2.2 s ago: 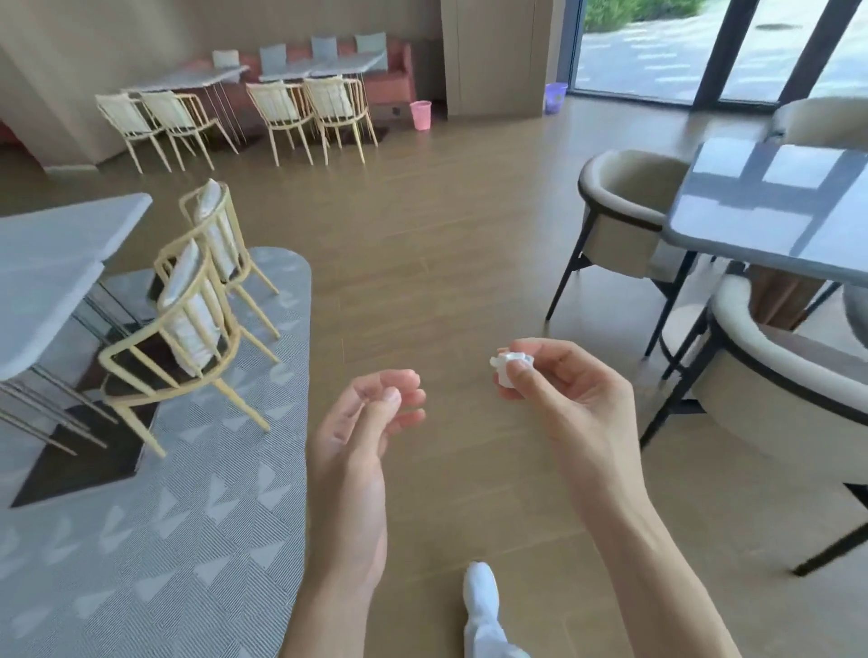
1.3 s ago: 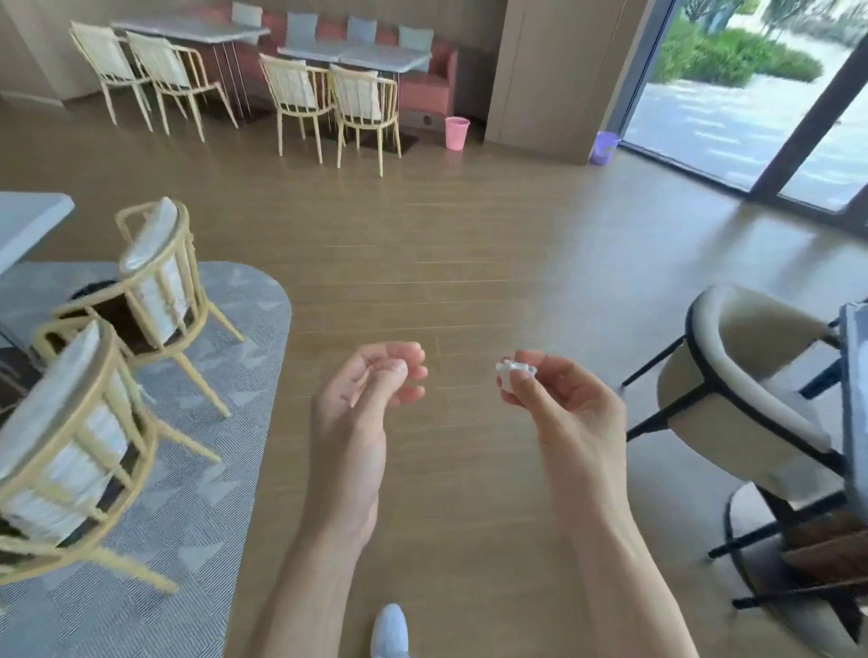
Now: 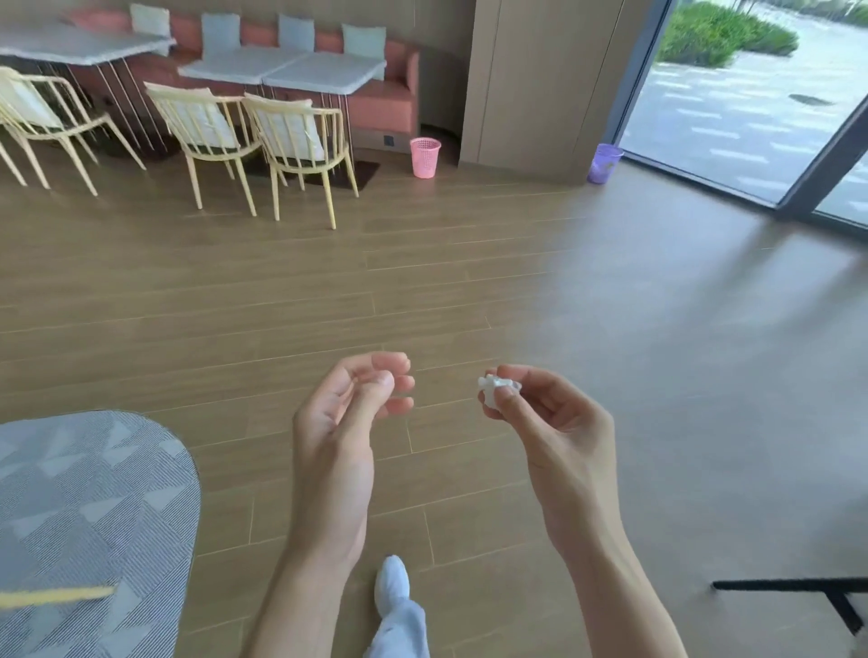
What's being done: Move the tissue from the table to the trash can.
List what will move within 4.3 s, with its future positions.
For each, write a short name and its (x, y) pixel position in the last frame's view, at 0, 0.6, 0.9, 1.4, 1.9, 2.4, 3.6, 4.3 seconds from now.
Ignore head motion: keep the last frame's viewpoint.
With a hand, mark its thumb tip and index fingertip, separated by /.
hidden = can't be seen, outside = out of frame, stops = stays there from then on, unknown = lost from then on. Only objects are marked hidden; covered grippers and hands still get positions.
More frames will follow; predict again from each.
crumpled white tissue: (496, 389) (479, 190) (486, 124) (490, 104) (484, 61) (480, 30) (449, 26) (436, 69)
left hand: (382, 378)/(406, 368) (420, 138)/(432, 138) (444, 79)/(452, 79) (456, 58)/(462, 56) (455, 25)/(460, 26) (458, 4)/(463, 4) (433, 2)/outside (428, 48)/(430, 50)
right hand: (496, 384)/(494, 377) (476, 158)/(476, 149) (488, 94)/(487, 89) (490, 77)/(490, 73) (483, 35)/(483, 32) (481, 13)/(481, 9) (449, 8)/(448, 7) (435, 51)/(435, 49)

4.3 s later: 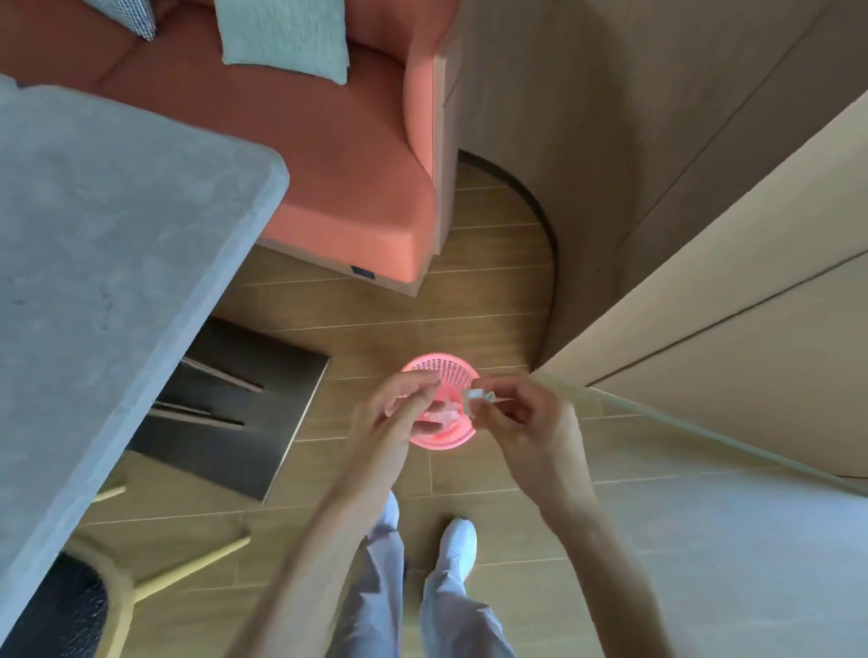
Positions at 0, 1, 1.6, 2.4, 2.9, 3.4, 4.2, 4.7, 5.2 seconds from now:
crumpled white tissue: (477, 397) (441, 408) (441, 408) hidden hidden hidden hidden hidden hidden
left hand: (428, 391)/(441, 384) (409, 353)/(418, 350) (474, 170)/(522, 170) unknown
right hand: (476, 406)/(472, 394) (463, 368)/(464, 358) (696, 244)/(663, 228) unknown

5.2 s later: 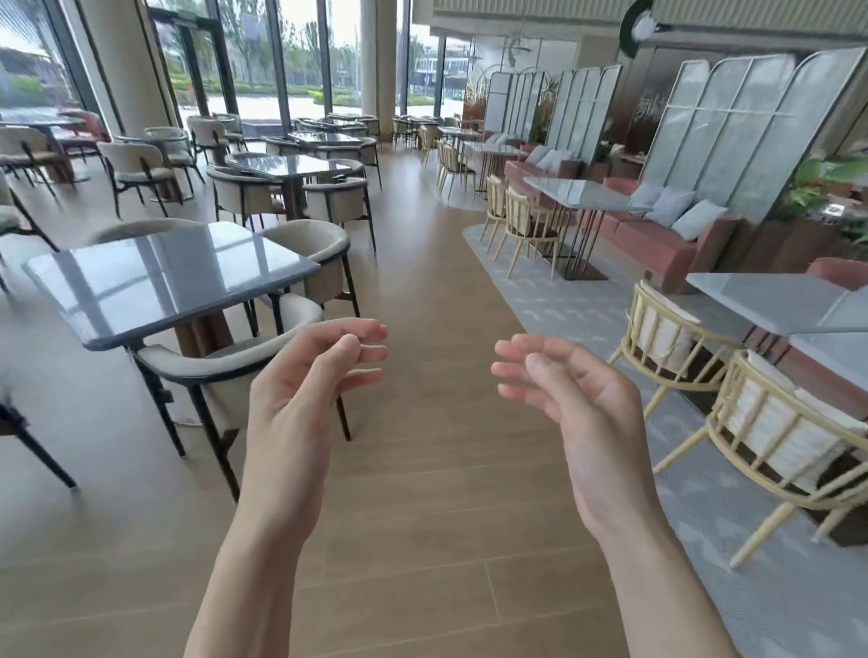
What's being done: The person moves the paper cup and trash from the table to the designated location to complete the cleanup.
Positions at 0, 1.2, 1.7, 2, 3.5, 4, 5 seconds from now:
left hand: (348, 342)/(380, 335) (413, 157)/(419, 158) (410, 137)/(415, 140) (420, 133)/(423, 133) (438, 104)/(441, 104) (441, 101)/(444, 101) (440, 83)/(442, 82)
right hand: (535, 362)/(513, 351) (458, 165)/(453, 165) (454, 152)/(451, 150) (458, 148)/(454, 146) (457, 111)/(455, 111) (456, 104)/(455, 104) (447, 86)/(447, 85)

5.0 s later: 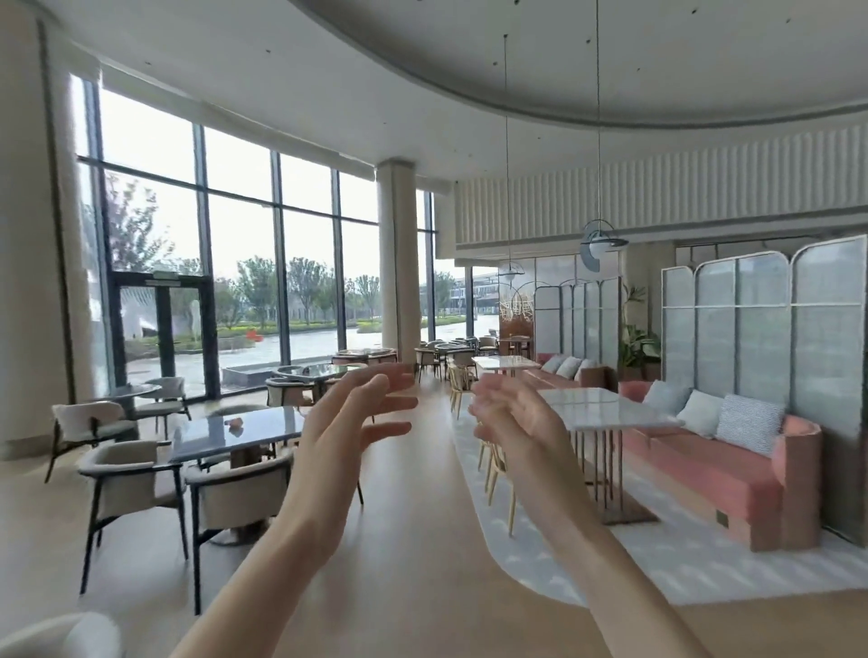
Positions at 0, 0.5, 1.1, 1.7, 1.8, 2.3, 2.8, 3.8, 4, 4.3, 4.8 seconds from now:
left hand: (379, 384)/(412, 370) (417, 375)/(423, 369) (431, 352)/(437, 352) (421, 340)/(425, 340) (419, 342)/(423, 342) (416, 331)/(420, 331) (419, 328)/(421, 328) (434, 330)/(436, 330) (438, 327)/(439, 327) stops
right hand: (467, 394)/(469, 380) (452, 383)/(453, 371) (458, 352)/(459, 347) (444, 343)/(442, 342) (441, 345)/(439, 343) (430, 333)/(430, 331) (430, 330)/(430, 328) (441, 330)/(441, 329) stops

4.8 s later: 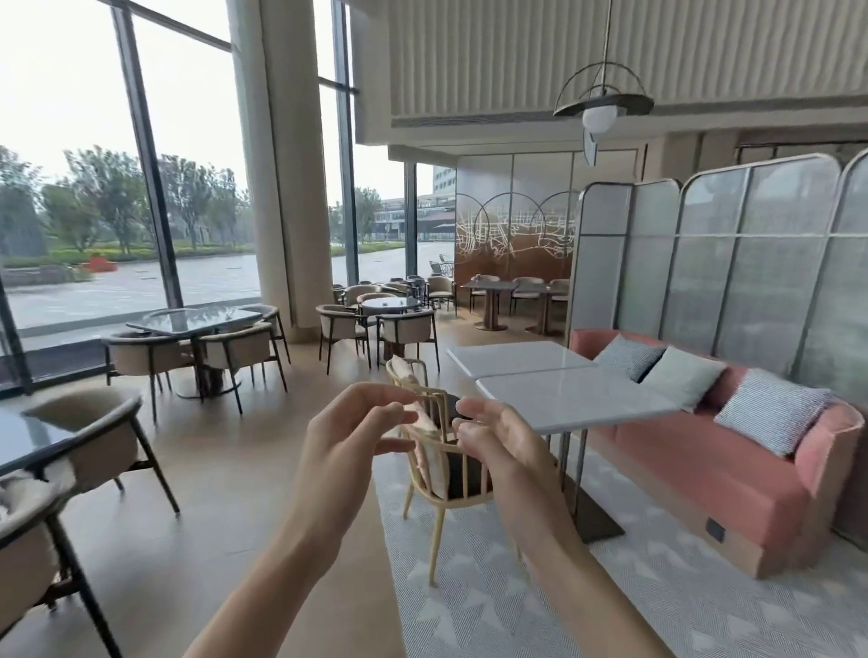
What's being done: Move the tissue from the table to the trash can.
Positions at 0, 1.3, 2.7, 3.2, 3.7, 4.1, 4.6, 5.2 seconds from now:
left hand: (390, 412)/(412, 404) (227, 286)/(232, 286) (262, 267)/(264, 267) (266, 267)/(269, 268) (263, 263)/(264, 264) (253, 273)/(254, 272) (250, 279)/(252, 278) (244, 289)/(245, 288)
right hand: (463, 429)/(449, 406) (249, 286)/(248, 284) (275, 268)/(275, 266) (279, 268)/(278, 268) (272, 264)/(271, 264) (267, 272)/(266, 271) (268, 278)/(266, 276) (255, 287)/(253, 287)

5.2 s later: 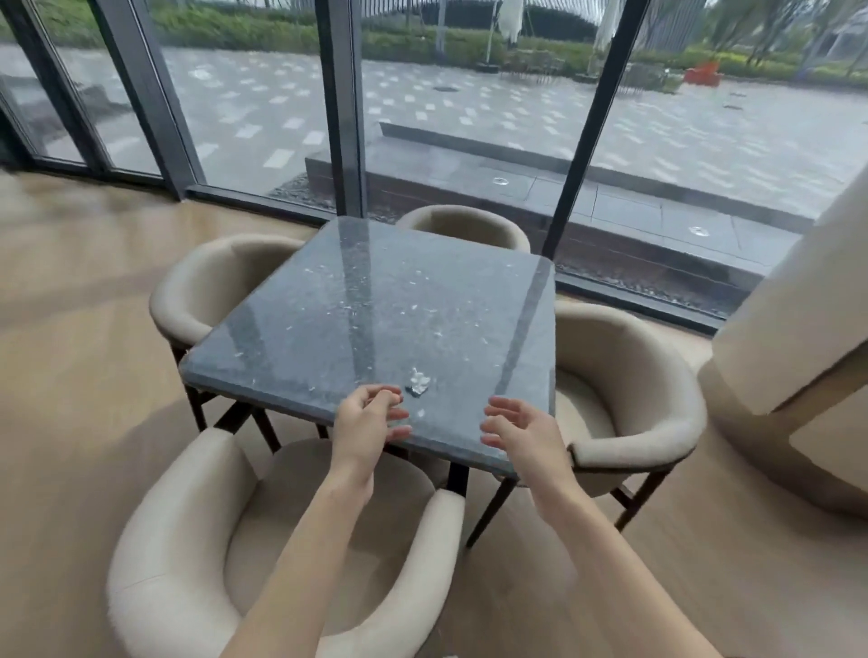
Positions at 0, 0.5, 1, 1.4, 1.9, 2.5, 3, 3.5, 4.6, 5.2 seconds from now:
crumpled white tissue: (418, 381) (418, 381) (414, 390) (410, 397) (294, 413) outside hidden hidden hidden hidden
left hand: (386, 400)/(398, 398) (402, 382)/(411, 379) (415, 386)/(419, 379) (400, 390)/(404, 388) (311, 421)/(317, 401) unknown
right hand: (488, 421)/(486, 403) (454, 388)/(446, 373) (421, 390)/(406, 379) (415, 388)/(409, 392) (297, 407)/(297, 418) unknown

